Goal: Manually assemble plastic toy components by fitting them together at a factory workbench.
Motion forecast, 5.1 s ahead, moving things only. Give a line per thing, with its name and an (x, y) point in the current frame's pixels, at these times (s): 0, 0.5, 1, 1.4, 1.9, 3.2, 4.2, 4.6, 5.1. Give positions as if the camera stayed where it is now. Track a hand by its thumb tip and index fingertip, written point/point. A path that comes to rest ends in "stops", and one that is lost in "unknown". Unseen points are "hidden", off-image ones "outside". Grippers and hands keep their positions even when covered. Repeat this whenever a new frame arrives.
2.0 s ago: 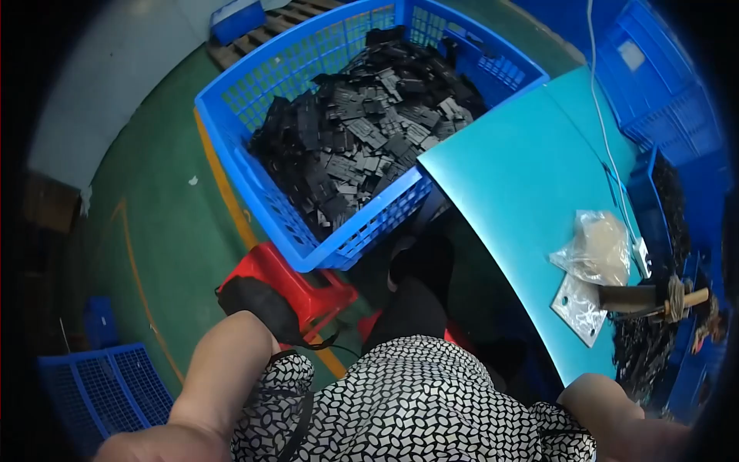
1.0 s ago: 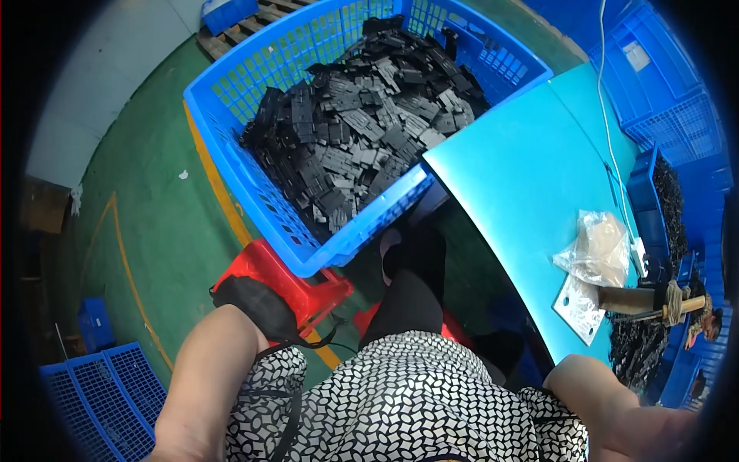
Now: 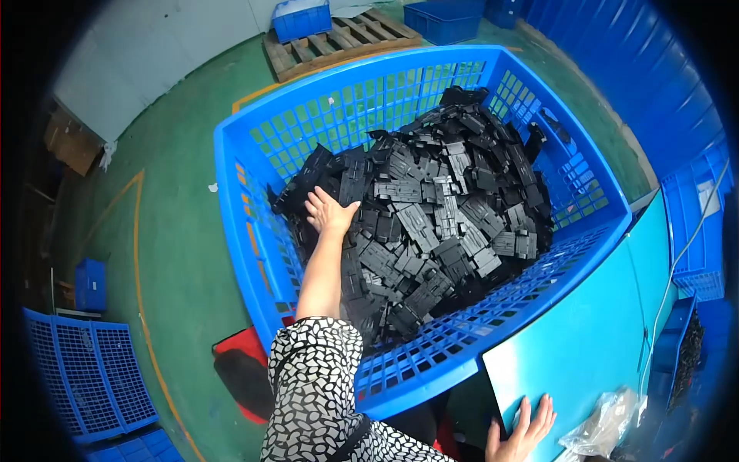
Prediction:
bunch of black plastic toy car chassis: hidden (347, 189) (325, 173) (322, 136) (631, 264) (595, 366) stops
bunch of black plastic toy car chassis: hidden hidden hidden hidden hidden hidden (360, 294) (380, 295) (386, 262)
left hand: (357, 206)/(315, 187) (344, 219)/(324, 185) (318, 200)/(302, 178) (322, 141)/(313, 127) (629, 262)/(623, 238) (413, 159)/(408, 157) (349, 266)/(347, 275) (394, 291)/(390, 294) (390, 265)/(392, 260)
right hand: (494, 425)/(527, 400) (498, 427)/(530, 400) (499, 426)/(528, 401) (496, 419)/(519, 400) (489, 438)/(509, 426) (500, 439)/(510, 428) (505, 444)/(514, 432) stops

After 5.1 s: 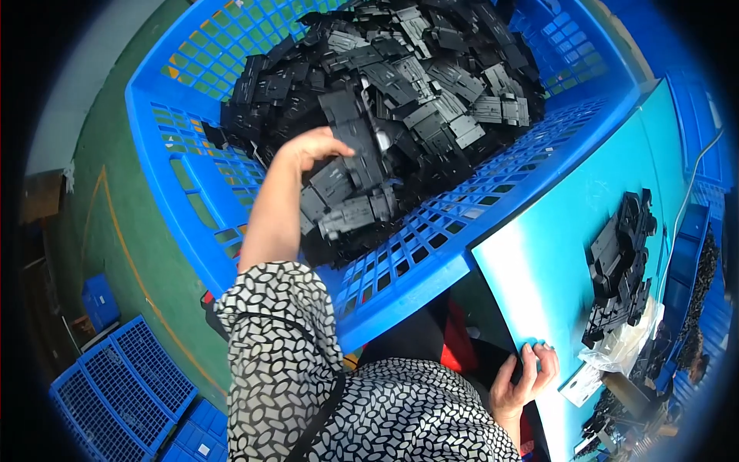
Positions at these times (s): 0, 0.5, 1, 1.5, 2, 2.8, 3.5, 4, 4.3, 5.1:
bunch of black plastic toy car chassis: (350, 150) (349, 41) (652, 274) (632, 277) (637, 254) stops
left hand: (353, 152)/(356, 146) outside (675, 256)/(668, 249) (655, 249)/(648, 219) (329, 164)/(316, 173) (320, 191)/(299, 196) (282, 162)/(279, 161) (282, 163)/(267, 159) (274, 145)/(261, 138) (334, 157)/(295, 140)
right hand: (516, 359)/(527, 347) (502, 350)/(514, 340) (494, 349)/(515, 335) (491, 353)/(511, 337) (506, 351)/(521, 337) (516, 355)/(531, 339) (520, 360)/(530, 345) stops

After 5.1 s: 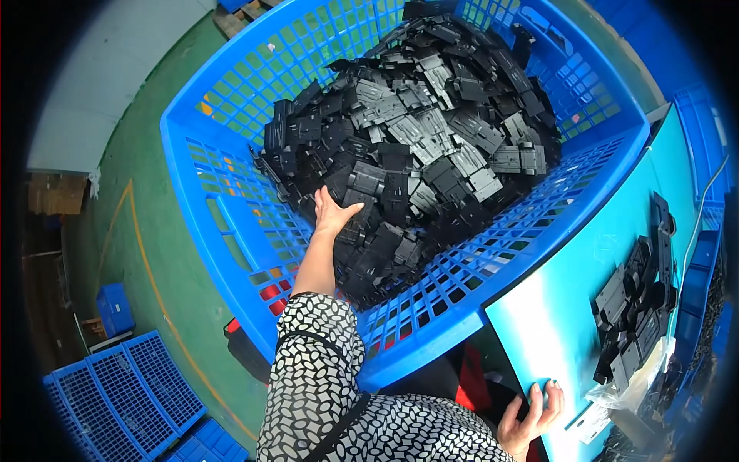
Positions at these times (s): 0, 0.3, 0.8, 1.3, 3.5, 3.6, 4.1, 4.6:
bunch of black plastic toy car chassis: hidden (370, 214) (382, 214) (407, 218) (662, 320) (660, 320) (645, 313) (636, 323)
left hand: (361, 204)/(323, 185) (365, 208)/(321, 188) (370, 207)/(361, 201) (397, 205)/(389, 196) (667, 303)/(662, 282) (665, 304)/(661, 284) (643, 309)/(646, 271) (661, 335)/(659, 320)
right hand: (525, 400)/(536, 387) (527, 400)/(537, 387) (526, 399)/(536, 387) (522, 402)/(533, 390) (492, 442)/(511, 435) (493, 443)/(512, 436) (489, 447)/(507, 441) outside

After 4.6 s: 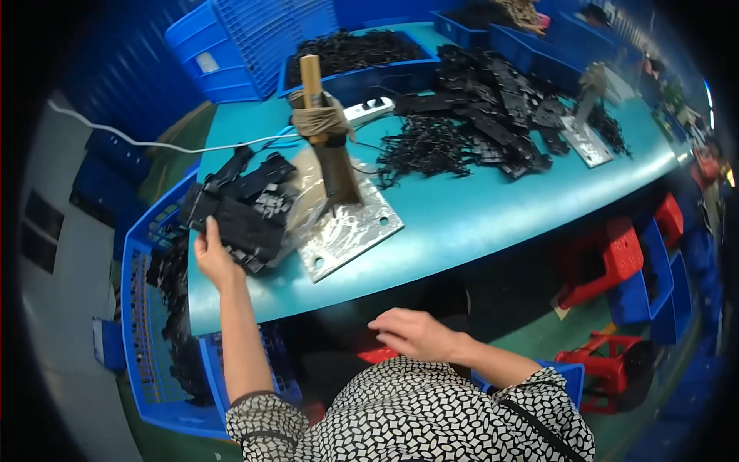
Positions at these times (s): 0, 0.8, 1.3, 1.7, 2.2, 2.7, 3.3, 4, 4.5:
black plastic toy car chassis: (234, 223) (214, 277) (260, 290) (284, 319) (348, 322) (322, 297) (328, 333) (351, 327) (370, 326)
small black plastic toy part: hidden (464, 173) (475, 159) (438, 218) (428, 223) (391, 326) (409, 277) (373, 309) (362, 291)
left hand: (211, 219)/(213, 218) (183, 269)/(190, 247) (237, 273)/(247, 262) (269, 290)/(272, 275) (337, 300)/(343, 289) (290, 300)/(296, 286) (287, 348)/(306, 342) (333, 320)/(338, 294) (375, 307)/(373, 280)
right hand: (385, 337)/(377, 324) (468, 180)/(468, 173) (480, 160)/(477, 155) (452, 215)/(448, 216) (439, 226)/(435, 217) (395, 333)/(385, 323) (412, 285)/(401, 280) (380, 313)/(371, 307) (381, 297)/(369, 284)

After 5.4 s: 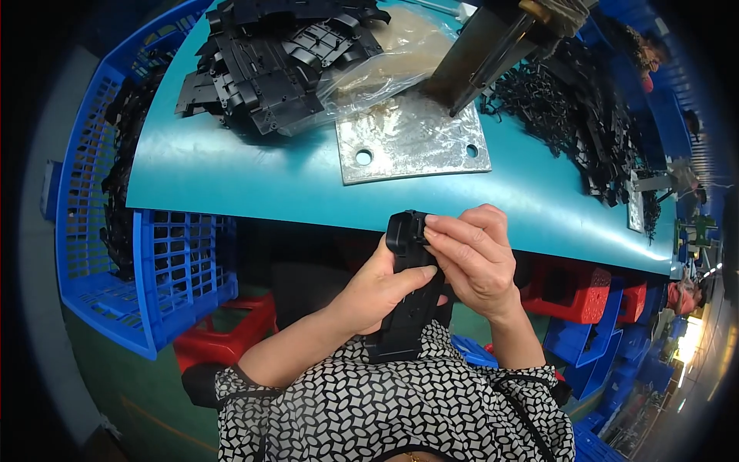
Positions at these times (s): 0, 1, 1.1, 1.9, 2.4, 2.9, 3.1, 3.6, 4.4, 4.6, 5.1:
small black plastic toy part: (420, 229) (422, 240) (423, 241) (415, 242) (433, 240) (424, 241) (424, 240) (426, 250) hidden hidden hidden
left hand: (432, 269)/(430, 227) (433, 277)/(429, 233) (434, 276)/(431, 234) (416, 262)/(426, 234) (402, 233)/(422, 230) (407, 236)/(423, 235) (407, 235)/(424, 234) (408, 248)/(414, 239) (414, 266)/(416, 242) stops
right hand: (436, 248)/(435, 234) (428, 257)/(438, 247) (430, 256)/(440, 247) (430, 257)/(433, 247) (447, 255)/(444, 233) (441, 256)/(433, 237) (442, 255)/(434, 238) (437, 268)/(436, 249) (444, 277)/(440, 257) (447, 275)/(442, 258) (445, 271)/(437, 254)

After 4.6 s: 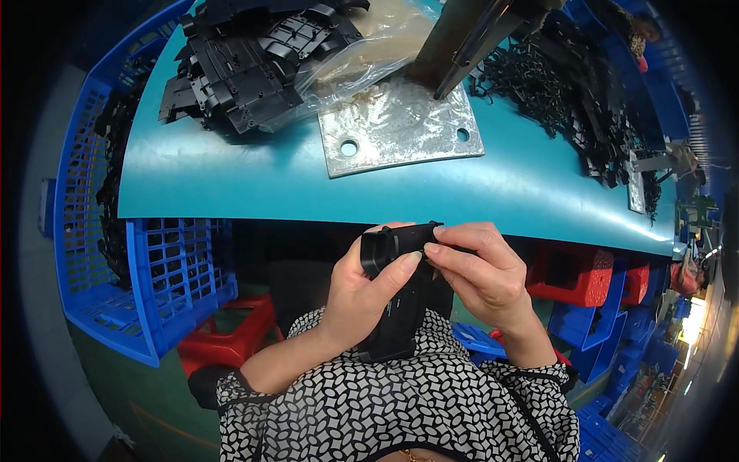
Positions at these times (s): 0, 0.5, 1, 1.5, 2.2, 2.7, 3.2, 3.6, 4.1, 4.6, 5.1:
black plastic toy car chassis: (396, 291) (393, 288) (402, 252) (423, 247) (407, 228) (414, 217) (413, 207) (413, 208) (419, 208) (417, 205) (414, 194)
left hand: (410, 259)/(412, 234) (406, 257)/(408, 232) (391, 236)/(391, 183) (381, 185)/(388, 171) (382, 141)/(397, 150) (390, 132)/(406, 137) (388, 120)/(406, 126) (393, 110)/(412, 115) (396, 98)/(415, 111) stops
right hand: (442, 265)/(436, 248) (440, 261)/(430, 243) (398, 257)/(421, 194) (460, 187)/(427, 182) (463, 167)/(441, 160) (472, 158)/(448, 151) (475, 152)/(452, 144) (483, 149)/(460, 139) (488, 140)/(462, 135) (492, 143)/(465, 134) (483, 150)/(466, 133)

